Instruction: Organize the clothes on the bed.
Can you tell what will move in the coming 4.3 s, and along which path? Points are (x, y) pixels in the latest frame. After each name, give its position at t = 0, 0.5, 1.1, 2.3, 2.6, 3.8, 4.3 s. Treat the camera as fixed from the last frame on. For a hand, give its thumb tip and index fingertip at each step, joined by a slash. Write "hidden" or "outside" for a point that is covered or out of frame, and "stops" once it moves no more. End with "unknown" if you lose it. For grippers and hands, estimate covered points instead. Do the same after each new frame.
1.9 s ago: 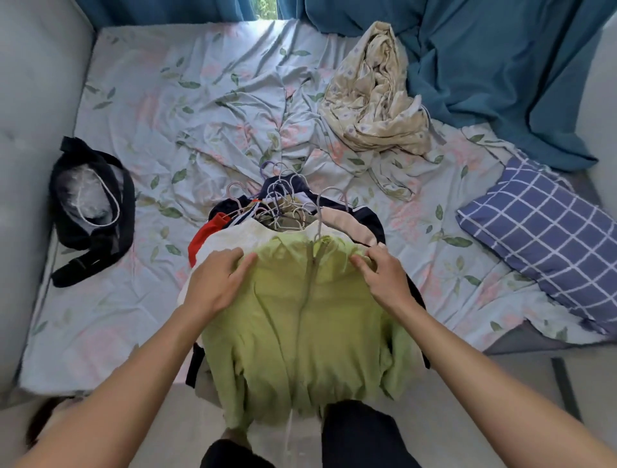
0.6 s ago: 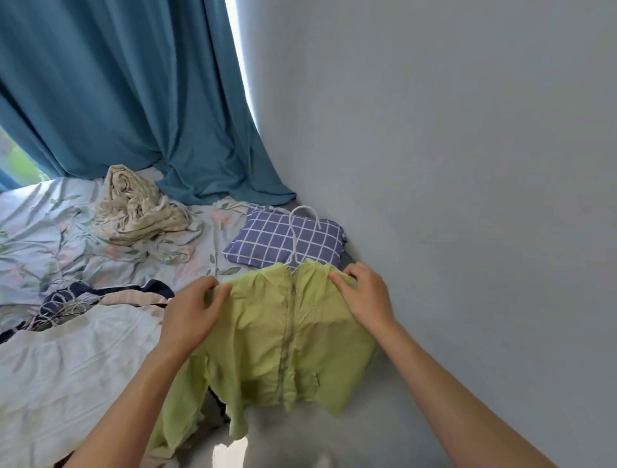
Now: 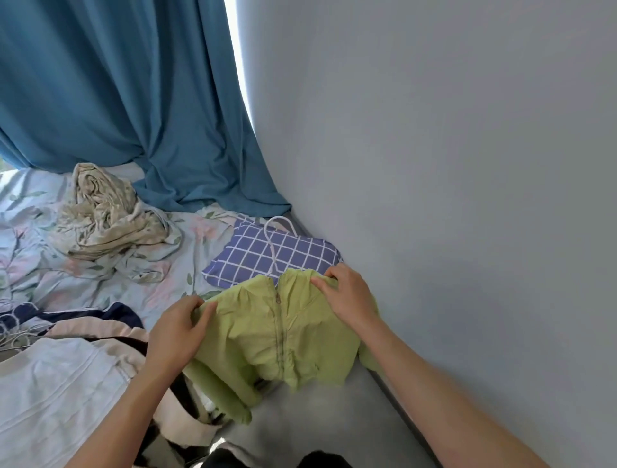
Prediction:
lime green zip jacket: (280, 333) (257, 280) (252, 282) (173, 311) stops
white ruffled skirt: (58, 400) (58, 400) (58, 400) (58, 400) (118, 434) outside outside
left hand: (213, 303)/(204, 319) (202, 260)/(197, 276) (207, 252)/(199, 253) outside outside outside unknown
right hand: (313, 275)/(323, 283) (271, 231)/(278, 236) (252, 234)/(254, 229) (50, 359)/(56, 342) (41, 351)/(52, 339) outside outside

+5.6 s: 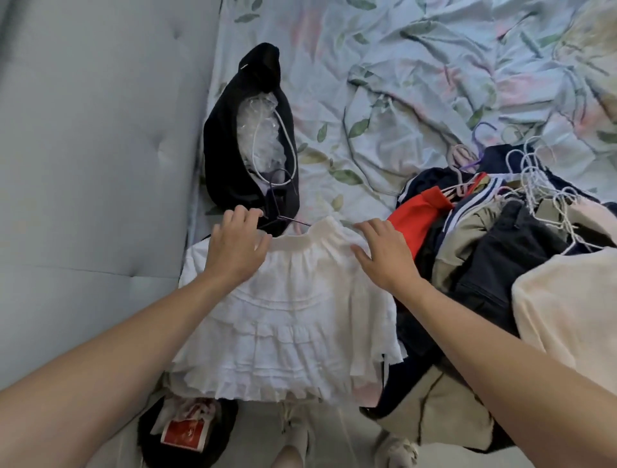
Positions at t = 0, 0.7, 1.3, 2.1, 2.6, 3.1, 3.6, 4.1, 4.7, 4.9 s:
white ruffled skirt: (294, 314) (311, 282) stops
pale pink ribbed top: (574, 314) (574, 314) (545, 345) outside outside outside outside outside outside outside
left hand: (265, 236)/(256, 219) (583, 285)/(560, 255) (554, 280)/(547, 273) outside unknown
right hand: (355, 247)/(357, 229) outside (604, 269)/(606, 245) outside unknown

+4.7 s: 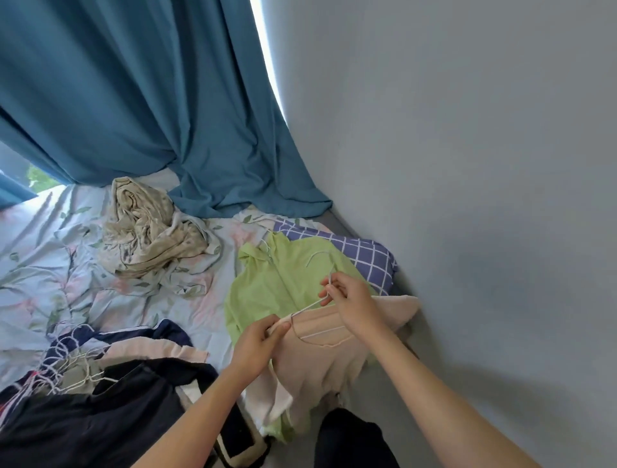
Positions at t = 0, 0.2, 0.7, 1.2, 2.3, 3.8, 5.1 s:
pale pink ribbed top: (318, 357) (321, 322) (303, 317) (261, 329) stops
black denim skirt: (92, 425) (92, 425) (92, 425) (92, 425) (100, 465) outside outside
left hand: (288, 320)/(273, 338) (282, 292)/(272, 309) (252, 285)/(251, 280) (194, 328)/(188, 319) (41, 418)/(14, 408) outside unknown
right hand: (332, 287)/(324, 291) (311, 261)/(308, 263) (279, 251)/(278, 243) (223, 297)/(220, 287) (102, 387)/(110, 386) outside unknown

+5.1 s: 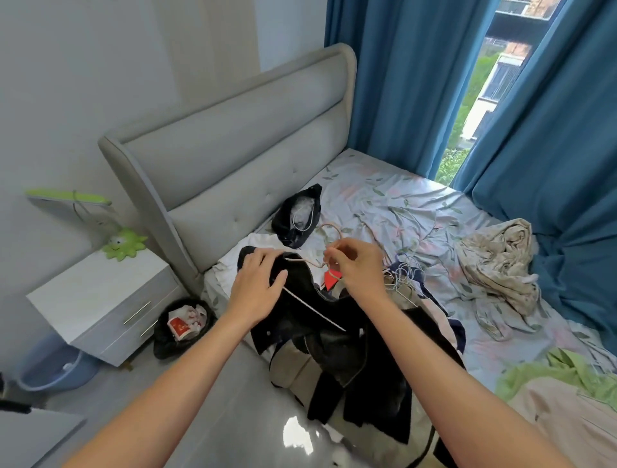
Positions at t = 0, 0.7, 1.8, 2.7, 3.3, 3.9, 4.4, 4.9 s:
black denim skirt: (323, 333) (271, 270) (266, 285) (263, 275) (263, 275) (263, 275) (263, 275) hidden
black long-sleeved top: (459, 424) (459, 424) (459, 424) (459, 424) (369, 369) (373, 351) (400, 326) outside
left hand: (284, 271)/(281, 254) (254, 231)/(240, 240) (279, 234)/(275, 236) (346, 273)/(345, 274) (367, 293)/(362, 291) (384, 280)/(372, 281) (404, 242)/(393, 245) (513, 403)/(491, 396)
right hand: (330, 254)/(327, 258) (298, 238)/(303, 237) (301, 250)/(304, 258) (370, 298)/(379, 295) (415, 316)/(420, 309) (436, 317)/(437, 316) (475, 356)/(474, 360) outside

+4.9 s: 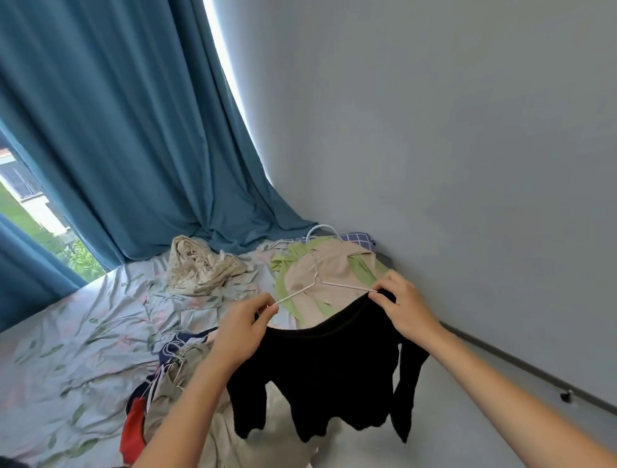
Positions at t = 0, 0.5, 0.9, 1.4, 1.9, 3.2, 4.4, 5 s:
black long-sleeved top: (328, 371) (371, 332) (357, 299) (335, 265) (358, 261) (343, 295) (333, 292) (333, 292)
khaki zip jacket: (255, 439) (255, 439) (255, 439) (255, 439) (255, 439) (255, 439) (255, 439) (232, 383)
left hand: (276, 305)/(272, 316) (341, 276)/(339, 284) (327, 257)/(327, 263) (327, 225)/(330, 235) (319, 205)/(313, 198) (300, 256)/(302, 256) (204, 388)/(188, 383) (173, 385)/(172, 395)
right hand: (369, 293)/(372, 298) (403, 258)/(404, 262) (351, 228)/(351, 229) (336, 198)/(336, 199) (343, 187)/(341, 186) (311, 229)/(312, 231) (231, 345)/(222, 339) (215, 340)/(226, 336)

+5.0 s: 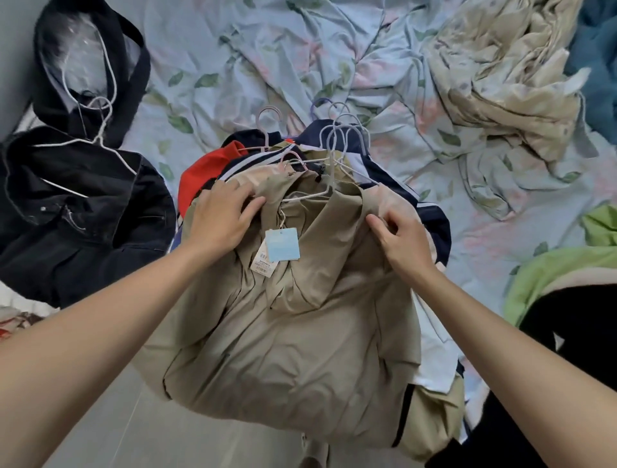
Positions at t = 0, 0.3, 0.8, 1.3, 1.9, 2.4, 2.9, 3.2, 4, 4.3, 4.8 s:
khaki zip jacket: (304, 314) (323, 368) hidden hidden hidden hidden hidden hidden hidden outside outside
left hand: (258, 197)/(248, 205) (290, 250)/(273, 265) unknown
right hand: (370, 216)/(388, 236) (419, 290)/(454, 320) unknown

